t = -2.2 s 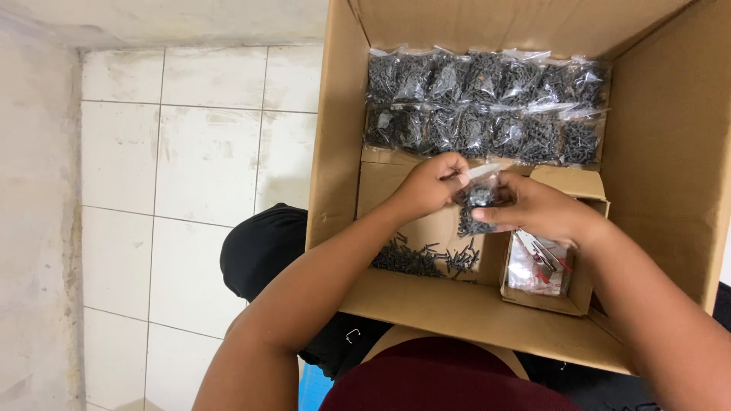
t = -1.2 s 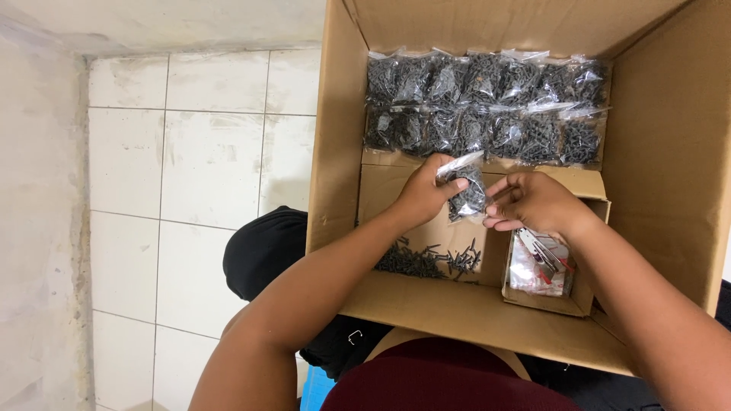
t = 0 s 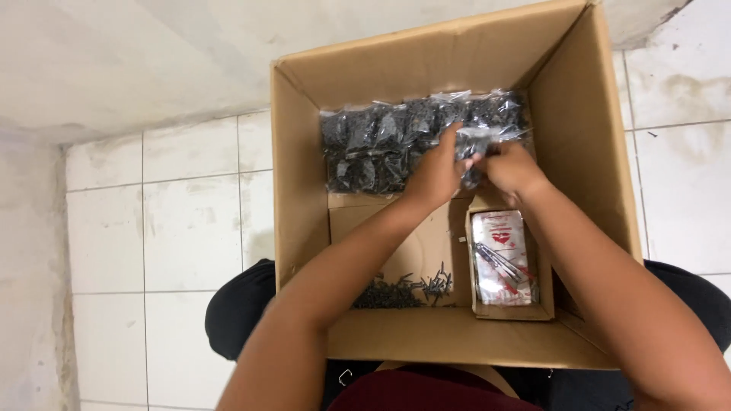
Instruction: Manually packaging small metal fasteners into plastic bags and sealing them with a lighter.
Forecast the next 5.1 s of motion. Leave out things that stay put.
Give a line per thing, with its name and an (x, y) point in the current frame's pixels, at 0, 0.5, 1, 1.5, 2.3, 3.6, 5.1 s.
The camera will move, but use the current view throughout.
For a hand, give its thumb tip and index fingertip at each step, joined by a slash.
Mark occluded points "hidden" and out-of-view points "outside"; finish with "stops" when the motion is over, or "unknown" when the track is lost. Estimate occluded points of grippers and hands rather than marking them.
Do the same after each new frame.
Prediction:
clear bag filled with black screws: (474, 154) (482, 108) (477, 107) (482, 126) stops
small clear plastic bag: hidden hidden hidden hidden hidden (504, 273) (427, 234)
metal stapler with red trim: (499, 263) (499, 263) (499, 263) (499, 263) hidden (516, 276) hidden
left hand: (472, 162)/(459, 125) (472, 119)/(469, 94) (470, 128)/(468, 114) (489, 223)/(473, 217) (502, 287)/(497, 286) (494, 282)/(501, 289) (420, 227)/(420, 230)
right hand: (473, 159)/(478, 158) (489, 116)/(500, 106) (483, 120)/(488, 104) (496, 199)/(494, 201) (521, 279)/(509, 270) (512, 257)/(495, 247) (429, 223)/(444, 211)

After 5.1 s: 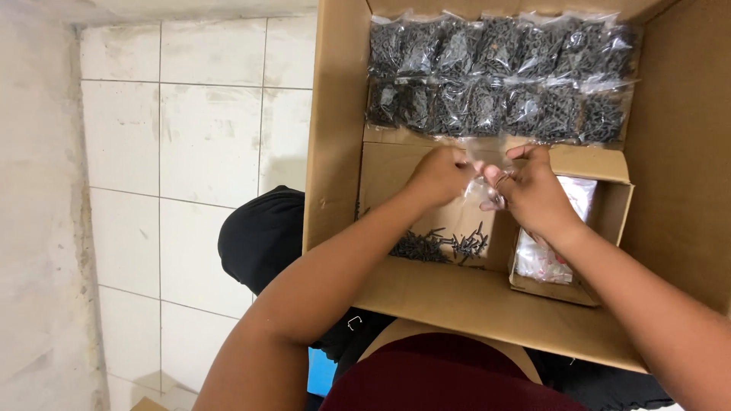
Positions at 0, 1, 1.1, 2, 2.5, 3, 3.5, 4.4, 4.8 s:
small clear plastic bag: (483, 177) (473, 186) (480, 183) (490, 180) (486, 170) (501, 188) (499, 176) (508, 184) (446, 146)
left hand: (476, 168)/(472, 172) (466, 180)/(464, 185) (474, 174)/(476, 180) (506, 159)/(510, 171) (473, 172)/(477, 158) (492, 202)/(495, 186) (490, 164)/(494, 139) (500, 188)/(508, 187) (432, 149)/(445, 147)
right hand: (492, 164)/(512, 152) (489, 185)/(482, 187) (492, 184)/(495, 177) (502, 180)/(495, 172) (493, 183)/(496, 175) (509, 190)/(504, 167) (516, 160)/(510, 142) (523, 192)/(524, 163) (486, 199)/(489, 182)

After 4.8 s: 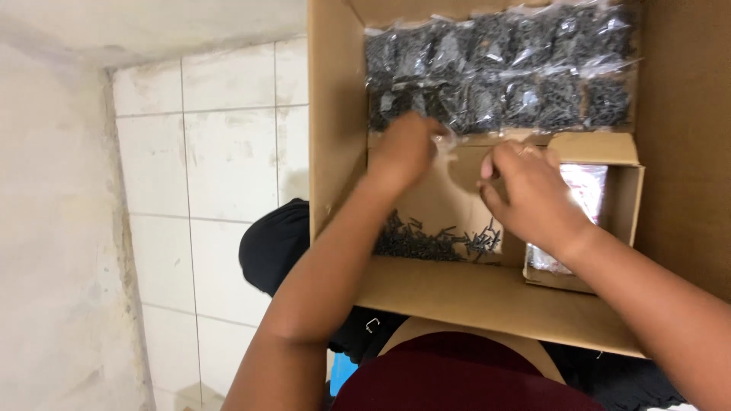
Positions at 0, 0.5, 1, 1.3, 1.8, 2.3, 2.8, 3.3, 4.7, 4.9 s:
small clear plastic bag: (443, 143) (425, 149) (428, 155) (442, 166) (444, 183) (446, 182) (447, 182) (447, 179) (472, 170) (480, 173)
left hand: (429, 147)/(443, 144) (411, 147)/(424, 149) (420, 153)/(431, 157) (437, 164)/(434, 166) (435, 173)/(432, 177) (436, 172)/(435, 178) (436, 172)/(433, 177) (436, 178)/(439, 182) (465, 166)/(472, 165) (466, 169)/(480, 168)
right hand: (487, 192)/(489, 174) (370, 214)/(376, 203) (364, 226)/(365, 218) (365, 239)/(377, 233) (382, 245)/(385, 232) (445, 246)/(437, 233) (406, 254)/(387, 239) (421, 256)/(392, 245) (436, 222)/(437, 226) (433, 228)/(436, 222)

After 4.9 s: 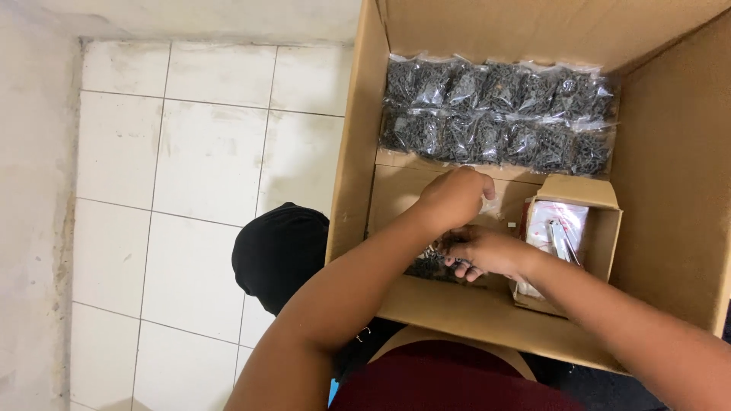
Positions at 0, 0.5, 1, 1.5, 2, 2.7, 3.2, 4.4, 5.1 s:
small clear plastic bag: (489, 204) (489, 188) (479, 201) (472, 211) (472, 210) (477, 200) (475, 207) (478, 208) (482, 203)
handful of black screws: (461, 263) (469, 247) (492, 239) (512, 202) (508, 205) (507, 225) (508, 218) (516, 215) (527, 205)
left hand: (477, 199)/(488, 200) (478, 188)/(490, 188) (466, 200)/(476, 204) (460, 213)/(474, 211) (460, 212)/(472, 210) (461, 199)/(477, 195) (464, 207)/(474, 203) (464, 206)/(479, 201) (469, 200)/(482, 196)
right hand: (442, 250)/(441, 245) (445, 250)/(447, 245) (484, 240)/(473, 236) (490, 214)/(492, 207) (488, 210)/(485, 211) (504, 216)/(485, 217) (497, 209)/(488, 212) (503, 207)/(496, 209) (512, 198)/(503, 200)

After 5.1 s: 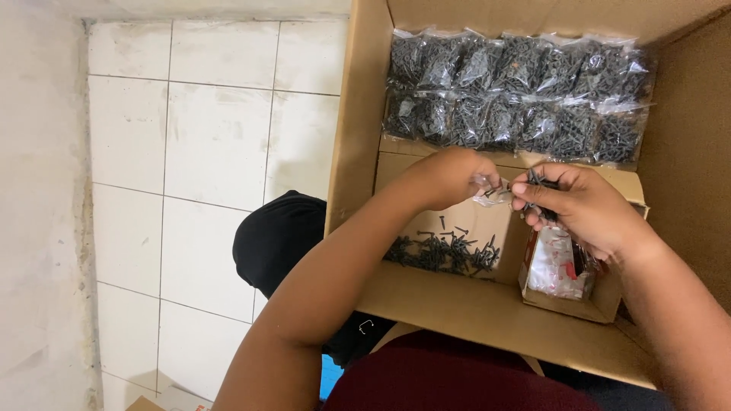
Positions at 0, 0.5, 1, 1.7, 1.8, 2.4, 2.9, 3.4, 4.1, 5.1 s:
small clear plastic bag: (491, 193) (486, 193) (485, 201) (483, 201) (483, 201) (483, 205) (483, 202) (488, 191) (486, 196) (492, 207)
handful of black screws: (540, 196) (545, 195) (526, 193) (522, 202) (524, 202) (529, 198) (534, 208) (534, 199) stops
left hand: (476, 189)/(491, 185) (464, 181)/(485, 187) (474, 194)/(487, 195) (466, 192)/(488, 192) (473, 199)/(487, 195) (474, 201)/(487, 200) (471, 195)/(488, 195) (472, 184)/(494, 182) (476, 188)/(487, 191) (481, 203)/(493, 202)
right hand: (524, 189)/(514, 191) (531, 186)/(521, 186) (506, 198)/(498, 196) (504, 211)/(498, 200) (506, 211)/(496, 203) (516, 213)/(508, 200) (532, 211)/(513, 201) (531, 194)/(508, 187) (521, 205)/(501, 193) (511, 212)/(521, 217)

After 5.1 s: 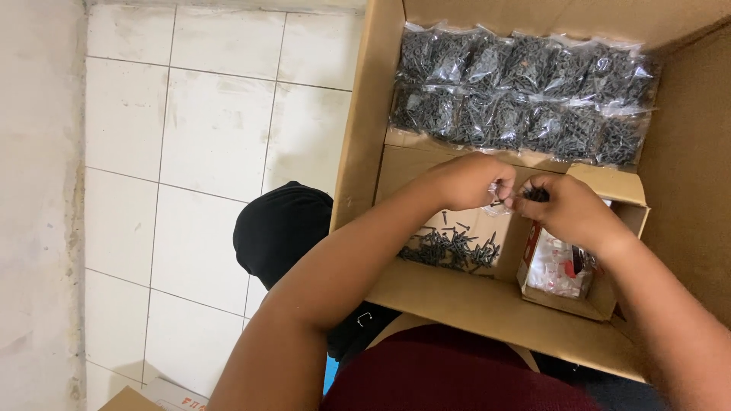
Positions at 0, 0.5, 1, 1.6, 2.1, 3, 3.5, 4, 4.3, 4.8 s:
small clear plastic bag: (497, 202) (502, 199) (501, 190) (506, 183) (510, 181) (499, 189) stops
handful of black screws: (535, 194) (533, 200) (536, 218) (553, 202) (554, 199) (532, 199) (538, 198) (547, 193) (554, 190) (540, 194)
left hand: (486, 198)/(498, 197) (485, 195)/(503, 199) (490, 186)/(513, 185) (491, 177)/(517, 178) (492, 178)/(515, 178) (507, 184)/(497, 197) (492, 186)/(499, 188) (492, 181)/(497, 182) (491, 183)/(507, 182) (496, 190)/(502, 188)
right hand: (515, 207)/(524, 212) (519, 213)/(524, 208) (528, 212)/(508, 217) (547, 193)/(526, 192) (549, 192)/(525, 188) (529, 190)/(509, 186) (535, 187)/(515, 183) (549, 187)/(526, 181) (552, 183)/(530, 177) (537, 187)/(515, 181)

